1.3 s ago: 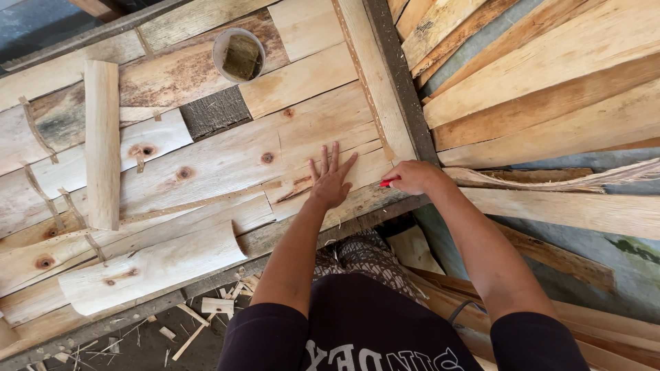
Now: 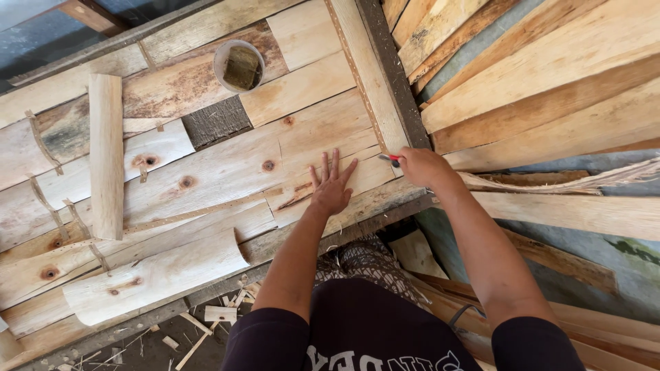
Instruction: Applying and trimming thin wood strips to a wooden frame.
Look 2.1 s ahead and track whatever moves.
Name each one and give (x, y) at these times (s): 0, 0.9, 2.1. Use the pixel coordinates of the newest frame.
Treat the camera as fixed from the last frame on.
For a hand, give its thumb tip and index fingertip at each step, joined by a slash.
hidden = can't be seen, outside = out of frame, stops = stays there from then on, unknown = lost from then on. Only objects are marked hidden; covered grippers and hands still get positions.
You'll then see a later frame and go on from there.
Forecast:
red utility knife: (397, 159) (267, 150) (267, 150)
clear plastic cup with sponge: (239, 66) (239, 66) (283, 89)
left hand: (350, 192)/(356, 159) (345, 189)/(339, 169) (345, 190)/(344, 165)
right hand: (402, 164)/(402, 166) (269, 117)/(266, 102) (290, 112)/(294, 106)

